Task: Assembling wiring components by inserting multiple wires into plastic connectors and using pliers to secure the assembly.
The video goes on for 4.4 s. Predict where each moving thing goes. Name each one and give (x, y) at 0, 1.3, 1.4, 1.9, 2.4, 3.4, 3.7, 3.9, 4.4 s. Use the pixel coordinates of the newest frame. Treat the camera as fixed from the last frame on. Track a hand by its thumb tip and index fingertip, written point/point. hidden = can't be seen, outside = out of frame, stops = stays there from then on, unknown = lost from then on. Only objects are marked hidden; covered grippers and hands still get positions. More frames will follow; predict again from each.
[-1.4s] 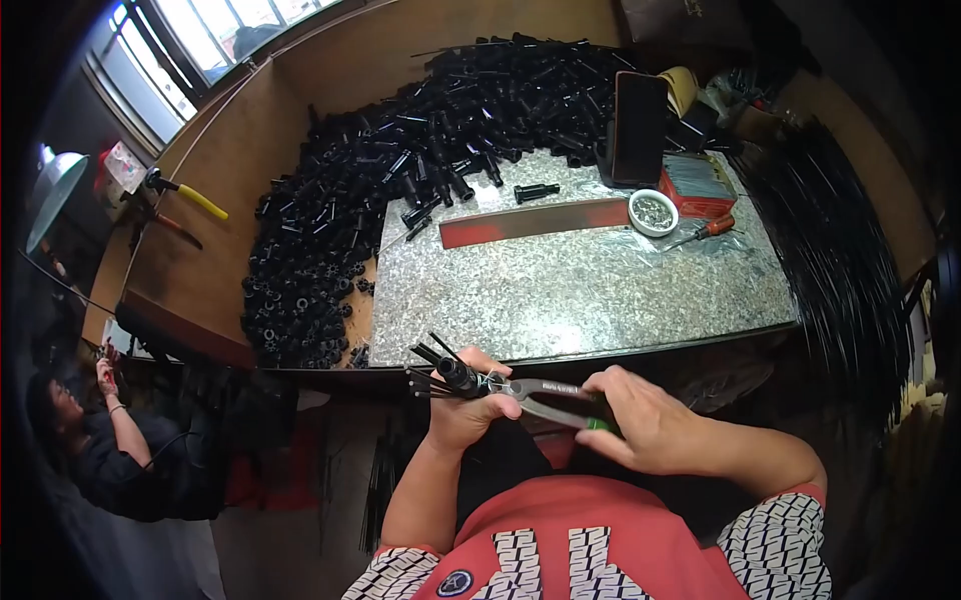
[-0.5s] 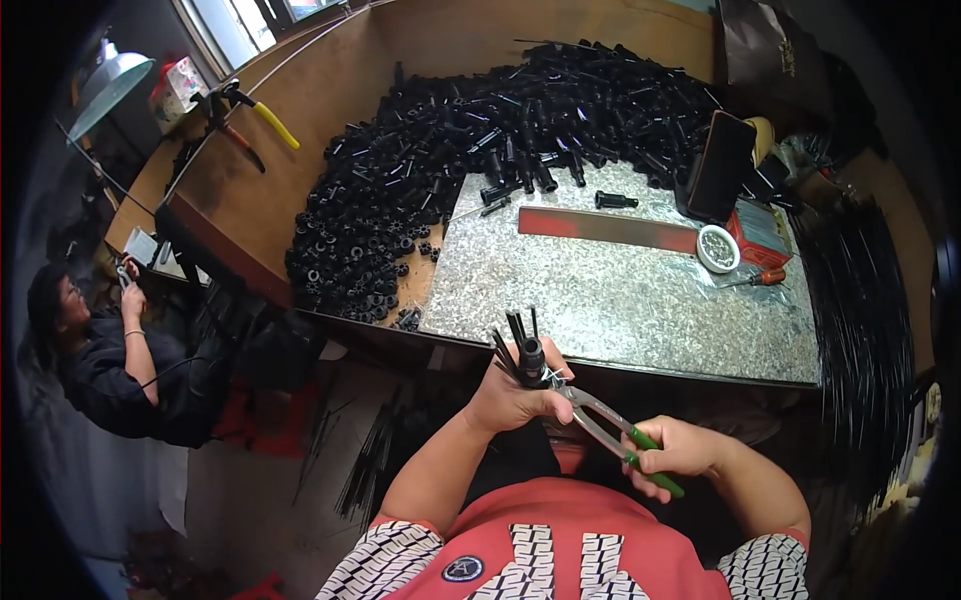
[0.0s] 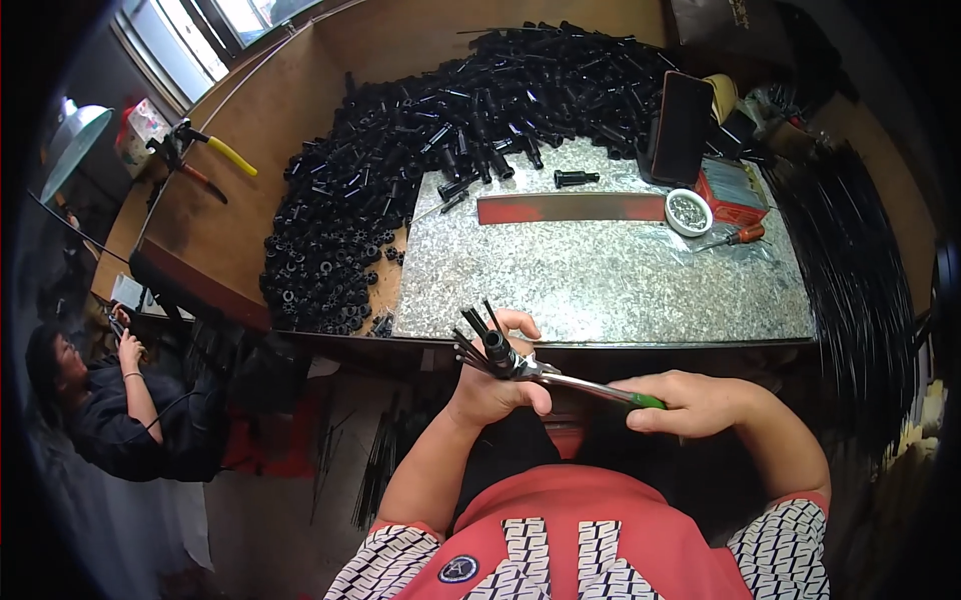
green-handled pincer pliers: (604, 391) (604, 389) (595, 390) (631, 331) (610, 331) (596, 355) (595, 359) (593, 362) (598, 447)
bundle of black ribs with plastic connector: (493, 348) (503, 374) (496, 369) (443, 357) (443, 357) (455, 354) (454, 356) (456, 356) (494, 407)
left hand: (540, 412)/(529, 335) (565, 416)/(518, 358) (545, 412)/(514, 359) (472, 393)/(487, 360) (478, 396)/(488, 369) (524, 389)/(490, 358) (523, 389)/(488, 359) (526, 393)/(491, 363) (533, 460)/(550, 395)
right hand: (630, 421)/(615, 408) (649, 390)/(664, 380) (631, 404)/(649, 381) (646, 378)/(679, 364) (652, 329)/(666, 307) (644, 352)/(657, 349) (647, 353)/(663, 358) (652, 361)/(666, 367) (645, 501)/(624, 484)

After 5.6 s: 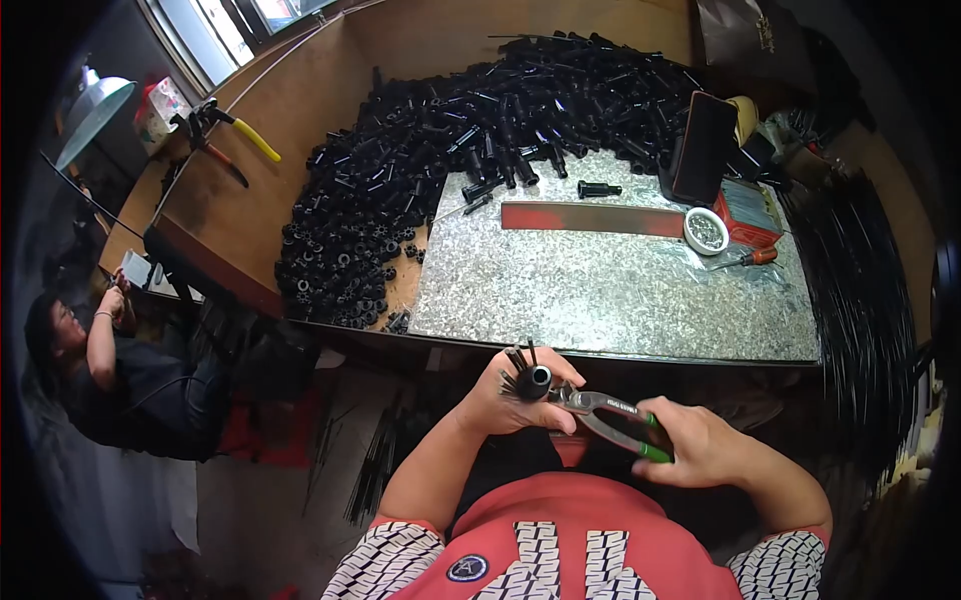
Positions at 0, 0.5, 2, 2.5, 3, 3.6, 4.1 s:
green-handled pincer pliers: (613, 421) (612, 410) (674, 213) (671, 205) (684, 185) (619, 361) (595, 369)
bundle of black ribs with plastic connector: (530, 379) (529, 371) (526, 393) (534, 387) (520, 382) (549, 365) (533, 365)
left hand: (573, 436)/(576, 385) (573, 427)/(563, 378) (577, 430)/(558, 360) (584, 423)/(565, 360) (576, 418)/(552, 353) (589, 406)/(564, 332) (574, 403)/(556, 334)
right hand: (648, 463)/(642, 419) (643, 436)/(627, 406) (706, 233)/(710, 228) (703, 230)/(704, 223) (713, 222)/(717, 219) (570, 378)/(570, 374) (559, 377)/(557, 373)

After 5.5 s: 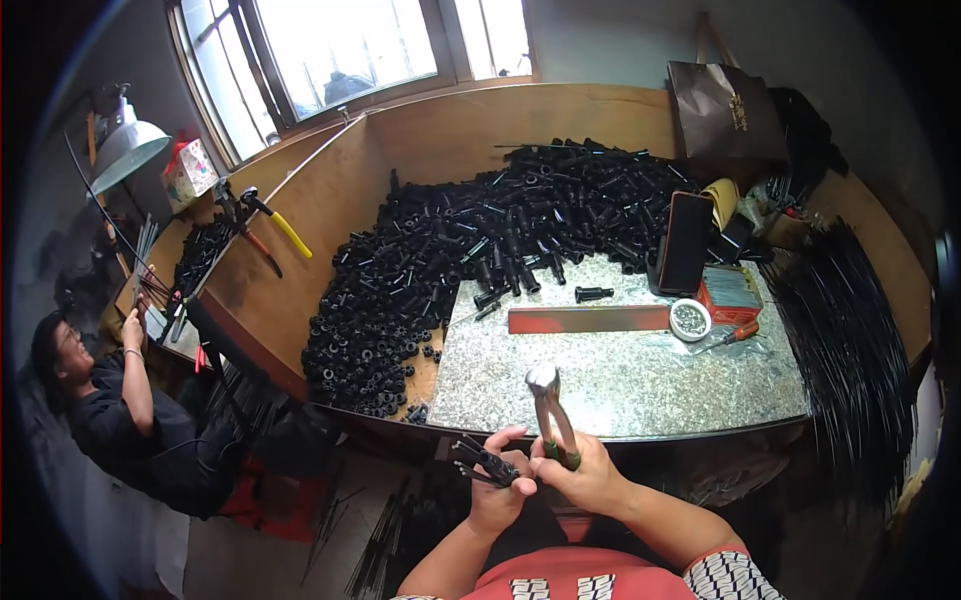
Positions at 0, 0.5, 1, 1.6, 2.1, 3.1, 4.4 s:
green-handled pincer pliers: (554, 421) (539, 459) (555, 458) (550, 471) (534, 463) (576, 470) (583, 489)
bundle of black ribs with plastic connector: (490, 465) (494, 468) (499, 470) (491, 478) (454, 468) (488, 462) (501, 478)
left hand: (534, 486)/(523, 431) (520, 496)/(517, 433) (522, 498)/(526, 434) (525, 508)/(524, 433) (486, 507)/(502, 428) (543, 498)/(533, 447) (561, 495)/(544, 465)
right hand: (536, 463)/(538, 459) (526, 476)/(530, 469) (532, 478)/(530, 468) (525, 487)/(528, 476) (552, 505)/(549, 469) (624, 468)/(581, 440) (633, 499)/(597, 459)

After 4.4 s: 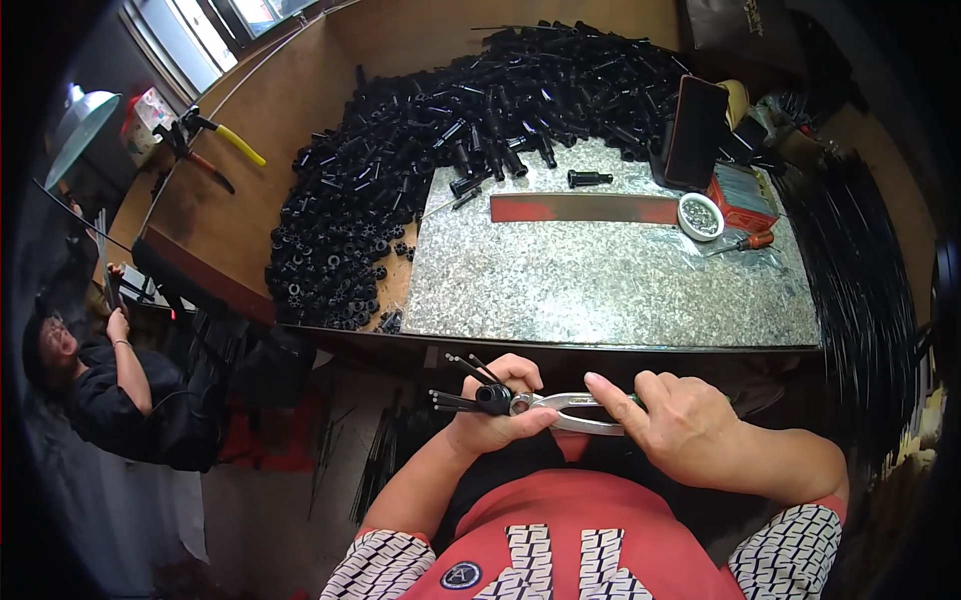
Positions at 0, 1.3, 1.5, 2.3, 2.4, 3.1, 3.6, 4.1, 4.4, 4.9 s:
green-handled pincer pliers: (583, 412) (692, 294) stops
bundle of black ribs with plastic connector: (486, 397) (768, 379) (618, 372) (586, 317) (577, 307) (570, 288) (589, 276) (584, 285) (570, 288) (571, 289)
small black plastic ring connector: hidden hidden hidden hidden hidden hidden hidden (459, 226) (518, 229) (523, 233)
left hand: (556, 417)/(536, 380) (584, 429)/(599, 457) (590, 407)/(559, 336) (566, 281)/(568, 274) (557, 270)/(552, 265) (515, 215)/(522, 198) (386, 274)/(381, 272) (464, 241)/(460, 215) (505, 249)/(510, 208) (518, 263)/(517, 217)
right hand: (639, 424)/(598, 376) (689, 392)/(685, 391) (573, 426)/(595, 420) (572, 342)/(563, 333) (562, 328)/(565, 325) (563, 283)/(555, 272) (584, 258)/(586, 239) (570, 278)/(586, 266) (562, 289)/(562, 274) (560, 288)/(553, 265)

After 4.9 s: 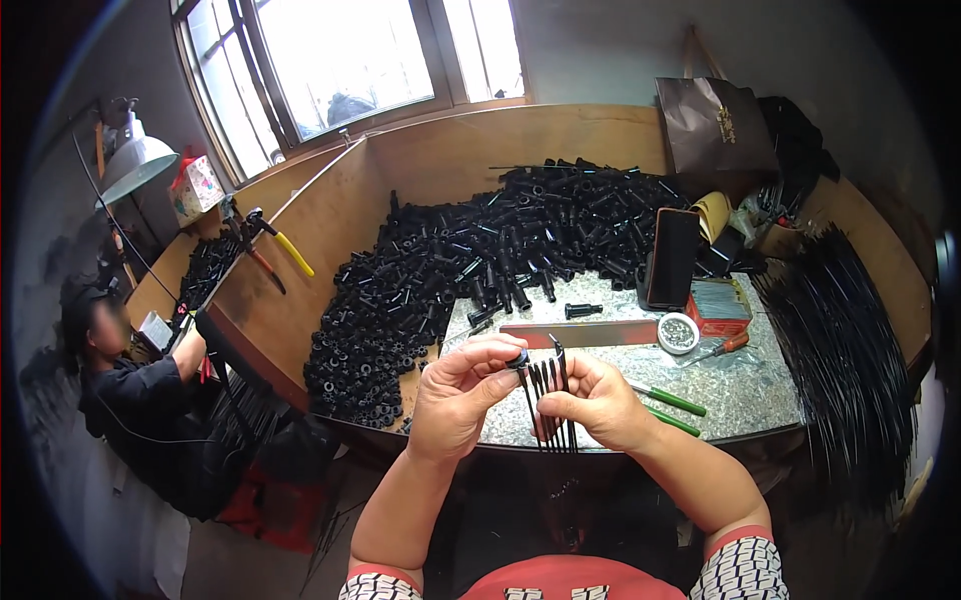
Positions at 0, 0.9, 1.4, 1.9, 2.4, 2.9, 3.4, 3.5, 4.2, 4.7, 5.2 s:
green-handled pincer pliers: (649, 400) (649, 400) (649, 400) (649, 400) (649, 400) (649, 400) (649, 400) (649, 400) (645, 384) (641, 411) (603, 424)
bundle of black ribs with plastic connector: (551, 400) (536, 414) (557, 415) (546, 422) (516, 425) (504, 428) (488, 433) (487, 434) (498, 446) (511, 461) (531, 462)
small black plastic ring connector: (517, 361) (515, 380) (564, 372) (551, 384) (497, 385) (497, 418) (482, 422) (481, 424) (495, 439) (506, 454) (528, 458)
left hand: (513, 382)/(512, 351) (502, 386)/(508, 367) (537, 388)/(554, 368) (529, 391)/(539, 346) (508, 405)/(499, 372) (515, 432)/(512, 402) (508, 418)/(480, 386) (504, 419)/(481, 391) (518, 435)/(511, 432) (543, 456)/(518, 440) (575, 474)/(536, 427)
right hand: (544, 400)/(541, 383) (531, 412)/(523, 409) (560, 422)/(556, 424) (547, 429)/(536, 429) (512, 430)/(513, 418) (508, 444)/(528, 438) (526, 455)/(542, 435) (558, 450)/(576, 432) (636, 412)/(650, 405) (635, 426)/(648, 416) (642, 415)/(642, 408)

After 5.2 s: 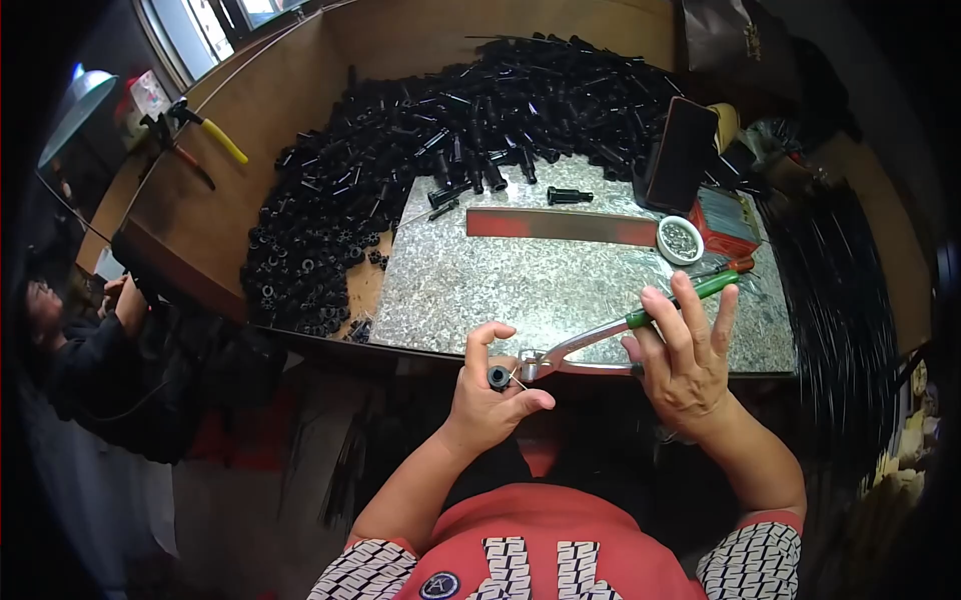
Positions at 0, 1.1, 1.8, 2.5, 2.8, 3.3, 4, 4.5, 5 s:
green-handled pincer pliers: (604, 346) (568, 431) (577, 461) (565, 427) (578, 408) (665, 224) (649, 209) (540, 419) (547, 423)
bundle of black ribs with plastic connector: (503, 381) (495, 412) (512, 420) (509, 409) (506, 405) (507, 418) (499, 406) stops
small black plastic ring connector: (499, 376) (490, 408) (507, 415) (505, 405) (505, 401) (505, 413) (497, 402) (488, 400) (490, 404)
left hand: (557, 401)/(509, 336) (531, 462)/(526, 411) (542, 465)/(541, 418) (549, 456)/(536, 388) (554, 442)/(531, 374) (553, 455)/(529, 377) (547, 429)/(519, 366) (535, 428)/(505, 354) (529, 436)/(503, 355)
right hand: (644, 336)/(645, 327) (606, 457)/(614, 426) (613, 498)/(608, 492) (605, 450)/(589, 422) (609, 417)/(618, 402) (688, 251)/(696, 246) (680, 238)/(682, 233) (508, 419)/(516, 395) (509, 421)/(515, 397)

